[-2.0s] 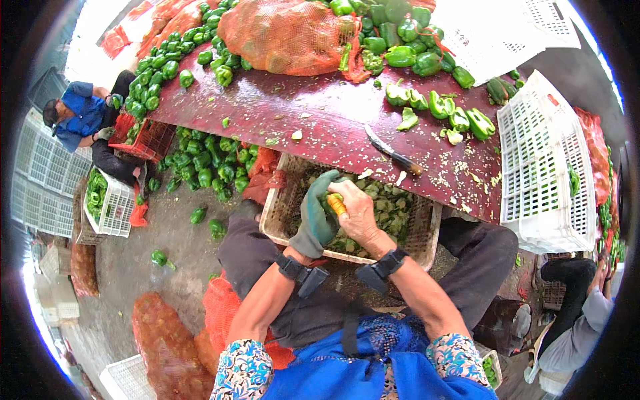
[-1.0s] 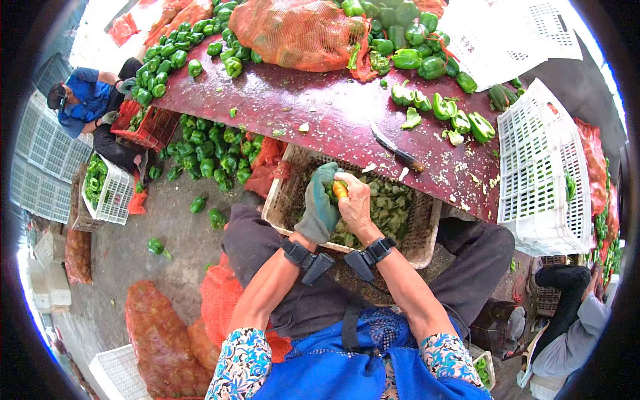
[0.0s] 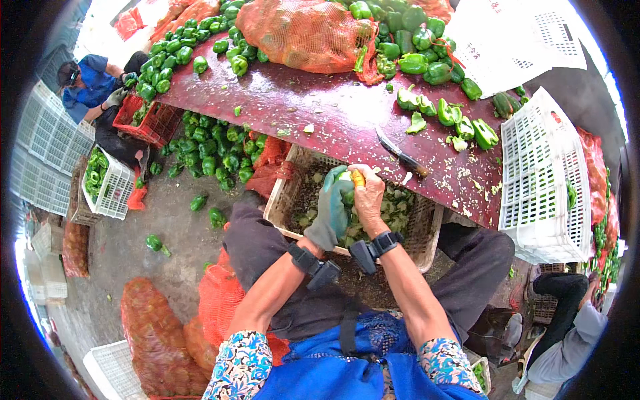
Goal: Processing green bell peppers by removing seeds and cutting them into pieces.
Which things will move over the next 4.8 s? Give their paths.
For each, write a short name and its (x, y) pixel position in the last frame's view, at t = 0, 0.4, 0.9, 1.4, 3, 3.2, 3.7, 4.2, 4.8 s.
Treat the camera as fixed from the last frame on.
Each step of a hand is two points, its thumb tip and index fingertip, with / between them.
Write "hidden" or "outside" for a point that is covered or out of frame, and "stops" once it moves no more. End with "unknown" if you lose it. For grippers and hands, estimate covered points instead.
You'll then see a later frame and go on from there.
green bell pepper half: (346, 188) (339, 182) (321, 167) hidden (348, 198) (352, 205) (346, 191) (349, 203) (346, 199)
left hand: (346, 184)/(351, 170) (328, 162)/(344, 155) (333, 162)/(331, 147) (349, 168)/(350, 159) (351, 180)/(363, 173) (363, 203)/(355, 172) (343, 168)/(362, 163) (355, 177)/(367, 175) (368, 211)/(363, 181)
right hand: (355, 171)/(352, 167) (378, 166)/(374, 156) (395, 168)/(376, 165) (367, 171)/(347, 172) (360, 191)/(359, 181) (361, 188)/(360, 184) (356, 200)/(357, 190) (348, 212)/(353, 205) (347, 209)/(356, 209)

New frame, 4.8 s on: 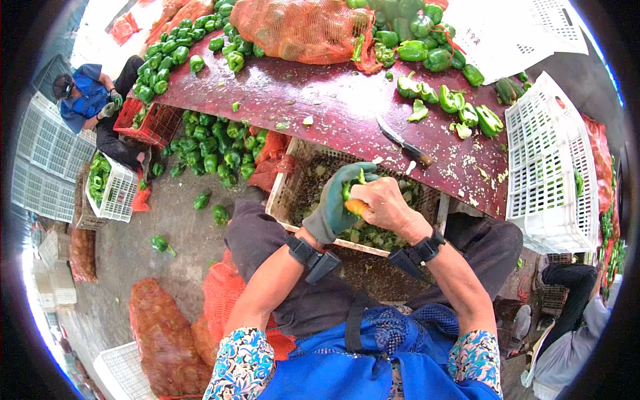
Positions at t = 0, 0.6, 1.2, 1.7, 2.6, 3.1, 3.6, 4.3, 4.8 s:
green bell pepper half: (350, 190) (342, 173) (345, 179) (349, 185) (343, 177) (353, 179) (349, 182) (344, 179) (358, 181)
left hand: (374, 202)/(367, 170) (341, 156)/(348, 143) (334, 154)/(354, 149) (344, 159)/(361, 156) (330, 150)/(354, 149) (337, 156)/(350, 155) (338, 162)/(357, 156) (330, 156)/(352, 146) (344, 161)/(367, 151)
right hand: (352, 200)/(361, 200) (409, 159)/(391, 154) (363, 183)/(360, 171) (360, 197)/(359, 190) (372, 178)/(374, 176) (361, 172)/(352, 166) (366, 179)/(363, 165) (373, 206)/(377, 188) (357, 196)/(363, 163)

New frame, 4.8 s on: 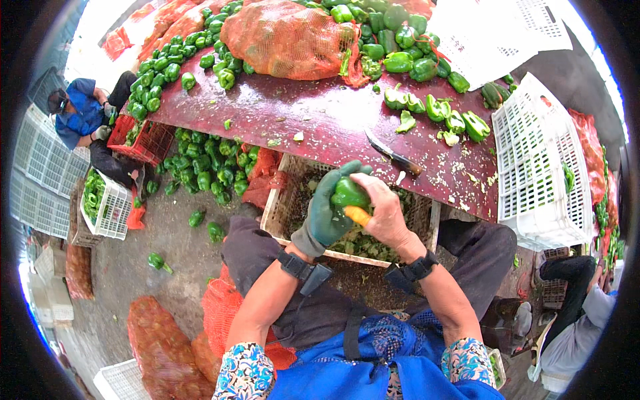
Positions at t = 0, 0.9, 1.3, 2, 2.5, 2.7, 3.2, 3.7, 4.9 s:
green bell pepper half: (349, 195) (516, 179) hidden hidden hidden hidden hidden hidden hidden
small pepper piece with stem: (451, 138) (451, 138) (451, 138) (444, 141) (436, 142) (393, 167) (368, 181) (361, 198) (361, 195)
left hand: (334, 176)/(357, 165) (353, 203)/(367, 183) (357, 208)/(358, 199) (366, 224)/(361, 221) (372, 207)/(372, 198) (369, 189)/(375, 184) (366, 195)/(367, 176) (354, 187)/(365, 185) (355, 198)/(358, 180)
right hand: (349, 209)/(353, 177) (525, 190)/(522, 170) (561, 174)/(571, 166) (444, 152)/(449, 137) (436, 151)/(438, 140) (395, 183)/(398, 164) (371, 198)/(377, 178) (366, 206)/(366, 190) (382, 197)/(380, 187)

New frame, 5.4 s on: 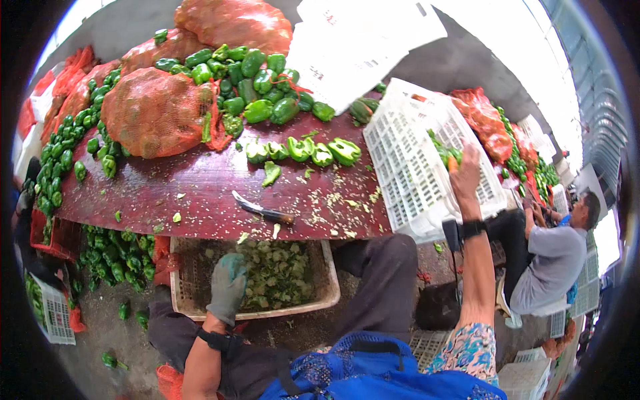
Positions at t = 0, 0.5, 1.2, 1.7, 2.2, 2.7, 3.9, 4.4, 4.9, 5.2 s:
long green bell pepper half: (344, 151) (344, 152) (349, 169) (310, 203) (242, 260) (252, 264) (249, 275) (252, 274) stops
left hand: (243, 272)/(241, 260) (251, 285)/(249, 265) (254, 286)/(251, 269) (265, 267)/(265, 256) (239, 259)/(246, 245) (271, 279)/(247, 240) (266, 284)/(251, 254) (267, 283)/(257, 255) (272, 286)/(261, 257) (274, 289)/(263, 259)
right hand: (453, 157)/(459, 142) (348, 168)/(351, 153) (349, 182)/(354, 167) (310, 218)/(316, 199) (260, 267)/(256, 242) (259, 264)/(256, 261) (255, 267)/(241, 272) (257, 270)/(247, 270) (251, 265)/(250, 272) (258, 266)/(251, 270)

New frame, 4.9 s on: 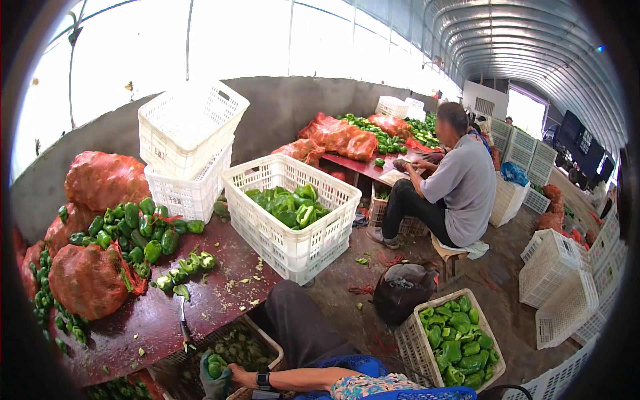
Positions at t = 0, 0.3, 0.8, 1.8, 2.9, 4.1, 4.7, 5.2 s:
long green bell pepper half: (215, 365) (216, 365) (220, 370) (222, 372) (219, 364) (210, 352) (168, 363) (176, 363)
pale pepper core with green top: hidden hidden hidden hidden hidden hidden (200, 332) (206, 317)
left hand: (226, 368)/(207, 352) (227, 368)/(208, 352) (231, 371)/(212, 355) (235, 373)/(214, 357) (225, 360)/(209, 349) (216, 354)/(193, 342) (161, 364)/(159, 353) (161, 361)/(165, 351)
right hand: (219, 367)/(223, 372) (222, 364)/(222, 370) (225, 369)/(225, 371) (224, 377)/(220, 373) (231, 369)/(231, 370) (218, 348)/(215, 353) (200, 334)/(190, 325) (184, 355)/(178, 349)

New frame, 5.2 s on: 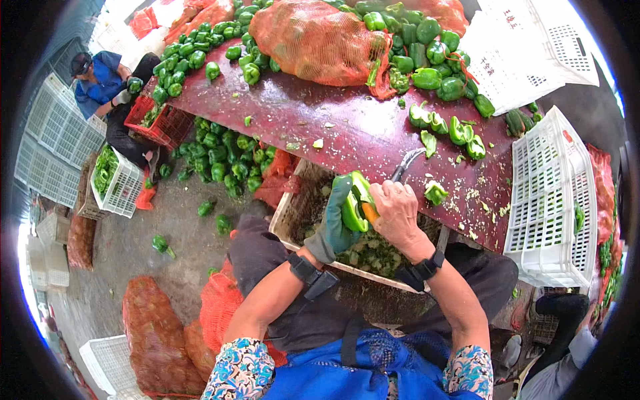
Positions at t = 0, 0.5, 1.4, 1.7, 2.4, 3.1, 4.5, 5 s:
long green bell pepper half: (357, 202) (359, 212) (355, 212) (357, 214) (362, 211) (337, 190) (345, 199) (339, 191)
left hand: (343, 183)/(360, 178) (359, 193)/(372, 191) (345, 187)/(369, 187) (355, 192)/(375, 200) (375, 206)/(376, 188) (310, 171)/(341, 163) (346, 187)/(349, 170) (311, 175)/(338, 168)
right hand: (372, 200)/(375, 191) (379, 208)/(382, 204) (364, 207)/(360, 206) (365, 213)/(360, 221) (374, 222)/(360, 222) (395, 205)/(387, 194) (366, 203)/(365, 194) (387, 212)/(390, 207)

